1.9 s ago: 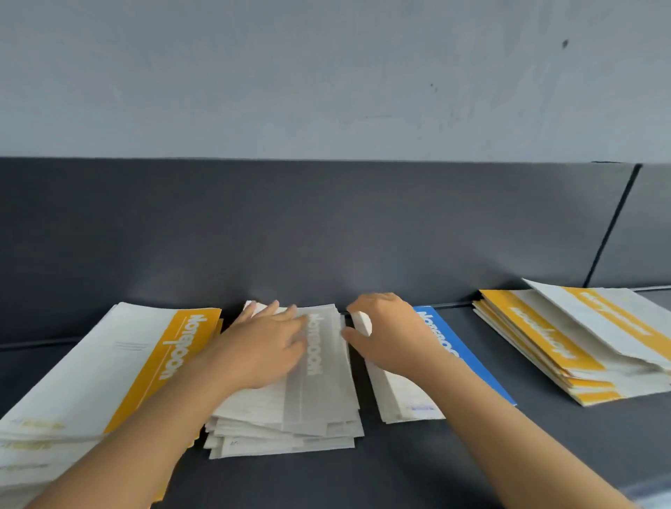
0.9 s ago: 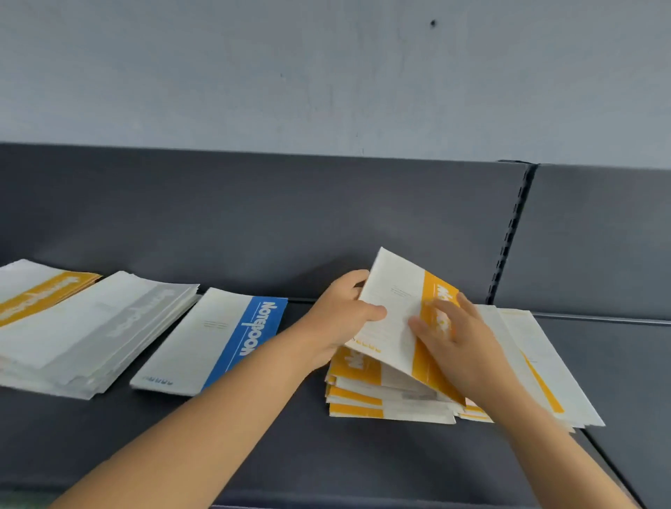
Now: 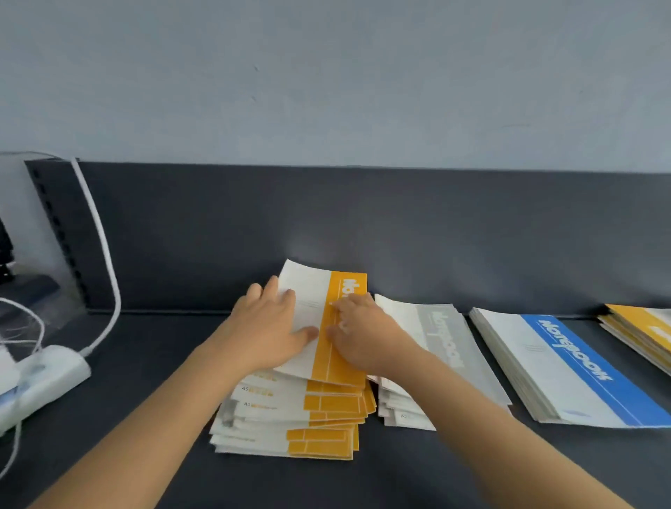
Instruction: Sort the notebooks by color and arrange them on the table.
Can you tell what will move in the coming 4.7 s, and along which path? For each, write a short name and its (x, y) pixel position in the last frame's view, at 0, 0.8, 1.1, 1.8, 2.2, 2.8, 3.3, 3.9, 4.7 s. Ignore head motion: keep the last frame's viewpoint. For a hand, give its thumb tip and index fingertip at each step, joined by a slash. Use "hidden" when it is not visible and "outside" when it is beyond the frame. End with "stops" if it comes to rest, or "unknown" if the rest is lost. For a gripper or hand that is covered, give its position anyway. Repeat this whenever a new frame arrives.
yellow-striped white notebook: (320, 323) (296, 339) stops
gray-striped white notebook: outside outside outside (666, 316) (662, 367) (430, 355) (409, 345) stops
left hand: (318, 327)/(289, 306) (586, 326)/(523, 274) outside outside outside/(662, 292) (444, 328)/(410, 277) (481, 322)/(457, 294) outside (589, 287)/(560, 269)
right hand: (329, 324)/(333, 307) (600, 326)/(588, 294) outside outside (658, 307)/(670, 317) (483, 320)/(478, 302) (542, 308)/(531, 287) outside (623, 305)/(619, 281)

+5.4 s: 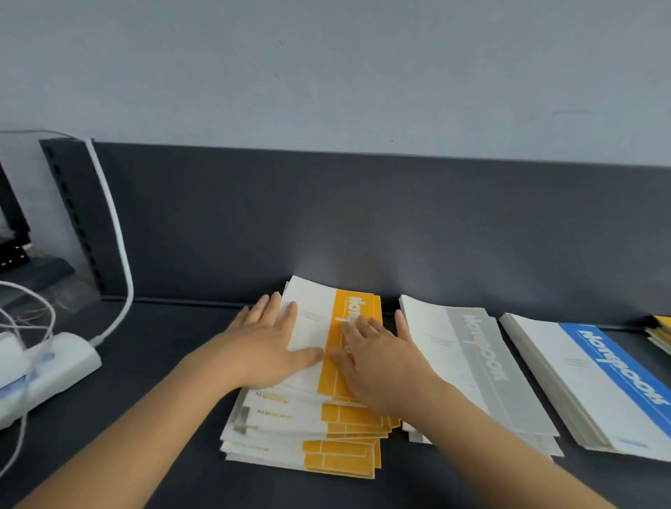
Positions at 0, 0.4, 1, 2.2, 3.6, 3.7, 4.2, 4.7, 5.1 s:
yellow-striped white notebook: (323, 341) (304, 338) (304, 338) (304, 338) (304, 338) (304, 338) (304, 338) (304, 338) hidden
gray-striped white notebook: outside outside outside (500, 342) (467, 369) stops
yellow-striped white notebook: outside outside outside outside outside outside outside (526, 348) (331, 353)
left hand: (323, 346)/(295, 298) (499, 324)/(461, 261) outside (444, 278)/(406, 242) outside outside outside (475, 298)/(450, 263) (342, 327)/(324, 290)
right hand: (336, 341)/(343, 319) (498, 320)/(501, 293) outside (519, 320)/(524, 331) outside outside outside (542, 291)/(528, 313) (353, 317)/(375, 278)

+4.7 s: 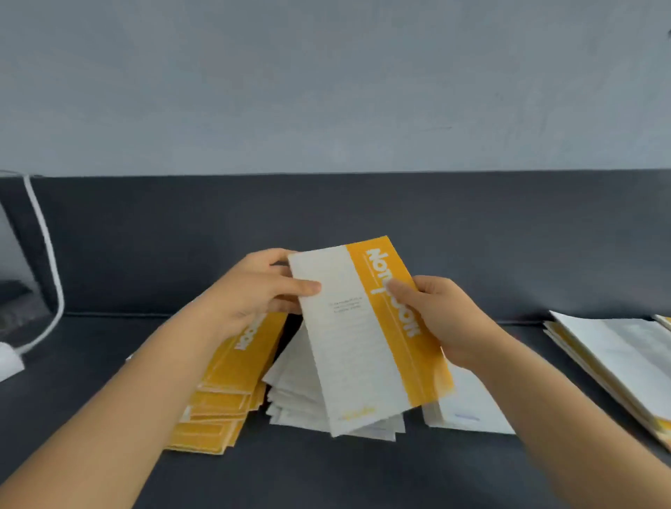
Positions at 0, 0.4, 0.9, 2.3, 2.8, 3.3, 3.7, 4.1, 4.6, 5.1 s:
yellow-striped white notebook: (367, 334) (219, 350) (210, 348) stops
gray-striped white notebook: (629, 362) (629, 362) (629, 362) (595, 324) (343, 356) (344, 362) stops
yellow-striped white notebook: hidden hidden hidden (651, 375) (651, 375) (651, 375) (631, 378) (593, 378) (558, 369) (306, 323)
left hand: (321, 291)/(315, 264) (227, 326)/(224, 295) (279, 295)/(275, 267) (547, 315)/(538, 294) (344, 350)/(329, 316) (412, 321)/(377, 278) (640, 359)/(576, 331) (608, 368)/(568, 363) (580, 301)/(560, 298) (287, 288)/(274, 266)
right hand: (384, 283)/(383, 305) (241, 317)/(268, 282) (308, 303)/(328, 299) (570, 314)/(568, 282) (353, 353)/(369, 329) (434, 322)/(458, 290) (655, 338)/(659, 341) (642, 354)/(631, 345) (559, 317)/(583, 317) (337, 302)/(323, 302)

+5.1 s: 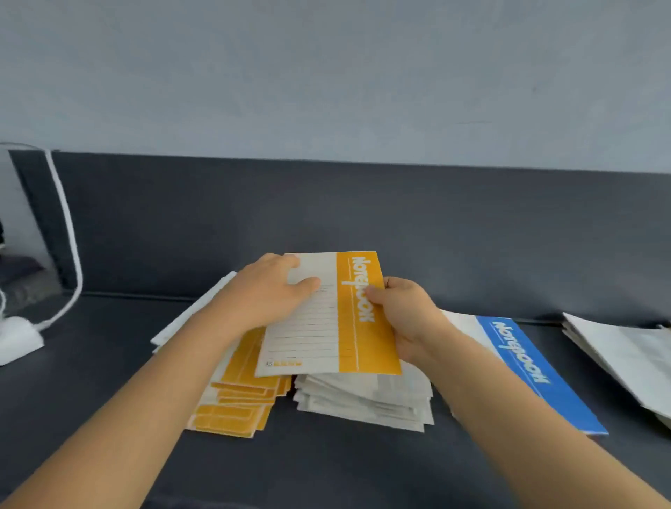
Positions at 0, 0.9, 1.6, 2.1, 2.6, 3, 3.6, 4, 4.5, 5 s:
yellow-striped white notebook: (328, 313) (230, 325) stops
gray-striped white notebook: (629, 357) (629, 357) (630, 355) (453, 321) (368, 344) stops
yellow-striped white notebook: hidden hidden outside outside outside outside outside (662, 378) (661, 318) (295, 296)
left hand: (317, 276)/(301, 253) (400, 314)/(382, 268) (635, 347)/(627, 326) (461, 316)/(432, 267) (370, 327)/(360, 296) (413, 309)/(388, 291) outside/(624, 357) (650, 336)/(638, 315) (596, 309)/(575, 287) (303, 272)/(285, 236)
right hand: (366, 292)/(352, 291) (421, 324)/(443, 312) (669, 357)/(644, 341) (470, 324)/(468, 310) (379, 330)/(374, 334) (415, 306)/(426, 299) (653, 340)/(642, 347) (648, 345)/(630, 288) (665, 267)/outside (320, 294)/(328, 265)

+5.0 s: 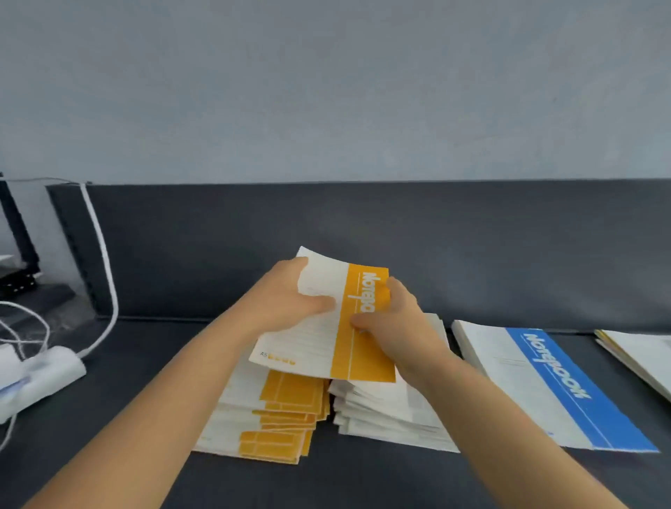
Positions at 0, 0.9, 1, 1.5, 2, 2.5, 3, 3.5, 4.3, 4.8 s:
yellow-striped white notebook: (328, 318) (256, 348) stops
gray-striped white notebook: (645, 359) (645, 359) (645, 359) outside outside outside (451, 340) (403, 364) (394, 368) (394, 368)
left hand: (337, 296)/(315, 259) (419, 304)/(391, 265) (493, 318)/(455, 273) outside/(655, 373) outside/(651, 382) (660, 329)/(638, 312) (439, 335)/(407, 284) (420, 353)/(385, 320) outside/(641, 371) outside
right hand: (354, 316)/(359, 286) (451, 320)/(460, 302) (512, 330)/(523, 314) outside outside outside (463, 338)/(462, 312) (421, 350)/(424, 339) (660, 340)/(644, 317) outside

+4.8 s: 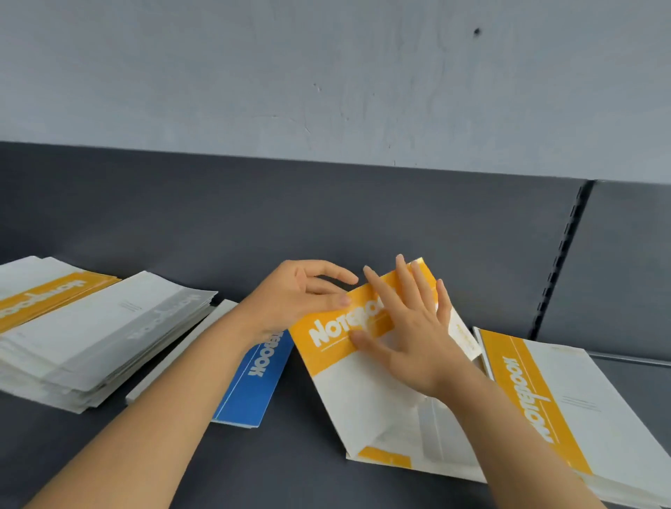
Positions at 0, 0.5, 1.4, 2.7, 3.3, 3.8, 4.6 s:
yellow-striped white notebook: (377, 352) (372, 333) (3, 274) outside stops
gray-striped white notebook: (430, 436) (430, 436) (430, 436) (388, 389) (355, 323) (130, 305) (112, 324)
left hand: (349, 302)/(355, 284) (332, 308)/(332, 271) (108, 282)/(123, 231) (381, 367)/(349, 361) (328, 308)/(342, 281) (119, 291)/(120, 278) (232, 296)/(244, 273)
right hand: (355, 327)/(363, 262) (402, 275)/(420, 302) (120, 302)/(154, 281) (389, 342)/(393, 355) (377, 306)/(395, 292) (155, 305)/(181, 289) (282, 316)/(308, 308)

